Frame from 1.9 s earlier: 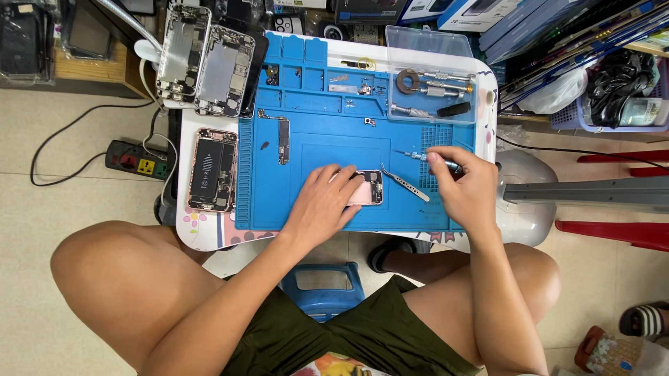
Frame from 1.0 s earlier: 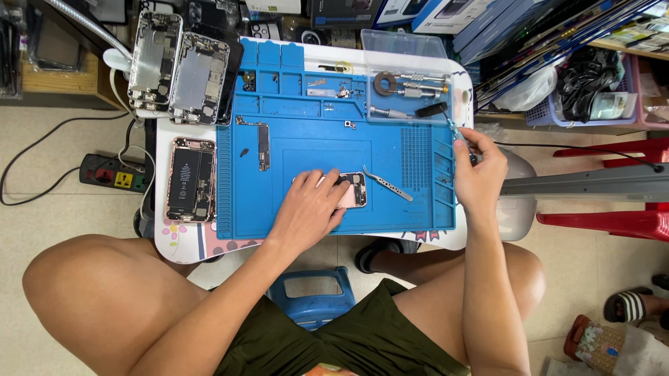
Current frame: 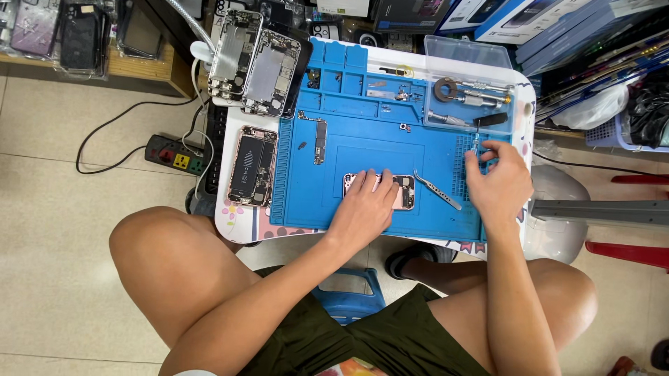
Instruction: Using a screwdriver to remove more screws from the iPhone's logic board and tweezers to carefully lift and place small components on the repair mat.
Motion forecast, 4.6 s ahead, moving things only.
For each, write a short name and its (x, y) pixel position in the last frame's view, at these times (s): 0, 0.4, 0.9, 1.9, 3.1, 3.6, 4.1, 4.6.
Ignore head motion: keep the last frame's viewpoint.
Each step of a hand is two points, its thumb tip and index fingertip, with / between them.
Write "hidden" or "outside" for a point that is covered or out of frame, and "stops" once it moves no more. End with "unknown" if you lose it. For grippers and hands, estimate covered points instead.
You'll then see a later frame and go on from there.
curved metal tweezers: (437, 190) (437, 190) (436, 174) (443, 151) (317, 142) (452, 200) (438, 198) (427, 202)
left hand: (391, 208)/(394, 185) (389, 210)/(396, 188) (386, 198)/(402, 191) (394, 199)/(403, 191) (379, 195)/(373, 199) (394, 215)/(397, 190) (391, 210)/(405, 198) (386, 210)/(400, 198)
right hand: (472, 154)/(485, 146) (434, 192)/(436, 186) (433, 178)/(440, 178) (422, 150)/(417, 148) (307, 151)/(313, 149) (439, 203)/(440, 203) (432, 200)/(432, 207) (419, 203)/(418, 209)

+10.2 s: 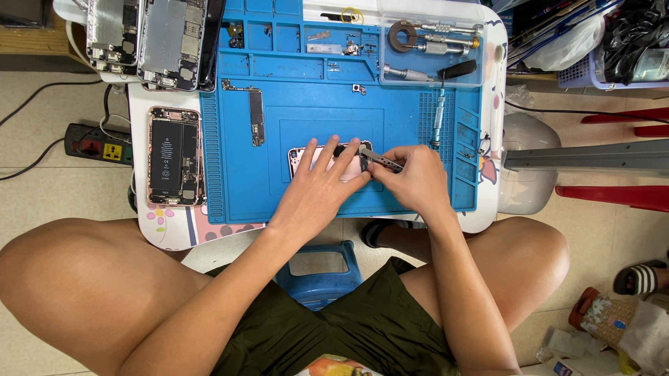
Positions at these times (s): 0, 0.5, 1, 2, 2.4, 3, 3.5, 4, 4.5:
blue precision screwdriver: (439, 116) (439, 116) (439, 116) (439, 116) (439, 116) (439, 116) (439, 116) (440, 116) (459, 123)
curved metal tweezers: (383, 160) (383, 159) (385, 159) (412, 141) (416, 136) (404, 149) (398, 142) stops
left hand: (342, 183)/(367, 173) (345, 184)/(368, 176) (352, 185)/(365, 175) (346, 183)/(366, 178) (347, 183)/(366, 177) (342, 186)/(364, 175) (339, 186)/(369, 163) (307, 164)/(311, 160) (233, 174)/(231, 170)
right hand: (373, 165)/(379, 168) (374, 165)/(375, 165) (377, 164)/(375, 169) (402, 139)/(395, 137) (407, 130)/(401, 130) (395, 146)/(391, 136) (429, 128)/(433, 115) (439, 120)/(442, 110) (474, 114)/(459, 118)

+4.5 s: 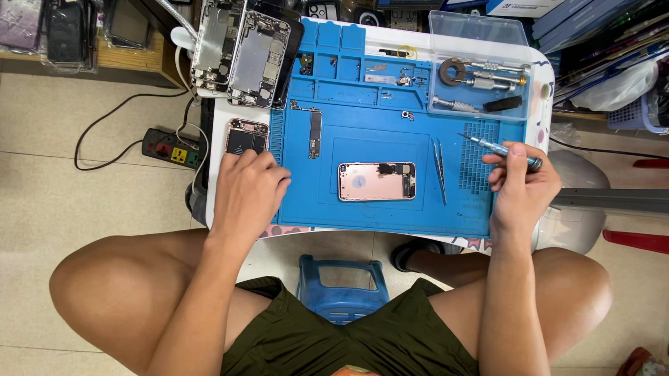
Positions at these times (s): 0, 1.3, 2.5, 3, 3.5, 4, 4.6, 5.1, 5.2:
blue precision screwdriver: (502, 150) (462, 189) (480, 202) (466, 200) (467, 200) (465, 199) (460, 185) (447, 185) (446, 185)
left hand: (288, 180)/(287, 176) (349, 167)/(341, 183) (414, 197)/(412, 188) (414, 200)/(413, 192) (416, 200)/(416, 192) (420, 204)/(419, 179) (402, 220)/(411, 193) stops
right hand: (517, 144)/(502, 147) (440, 177)/(434, 178) (462, 195)/(458, 193) (451, 195)/(447, 194) (448, 196)/(444, 194) (448, 194)/(444, 193) (444, 172)/(439, 179) (430, 176)/(428, 187) (428, 176)/(427, 187)

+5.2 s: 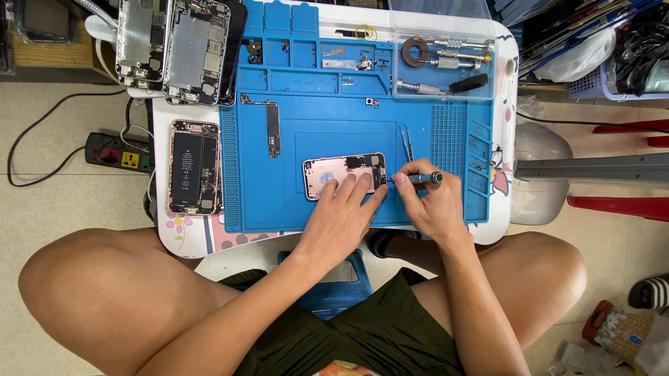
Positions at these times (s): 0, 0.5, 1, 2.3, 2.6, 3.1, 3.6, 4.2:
blue precision screwdriver: (416, 179) (412, 180) (410, 181) (408, 180) (406, 177) (405, 177) (404, 182) (395, 183)
right hand: (398, 169)/(398, 180) (395, 170)/(396, 182) (393, 172)/(393, 181) (386, 175)/(385, 171) (387, 175)/(414, 163) (388, 176)/(408, 166) (393, 181)/(396, 177) (396, 175)/(393, 173)

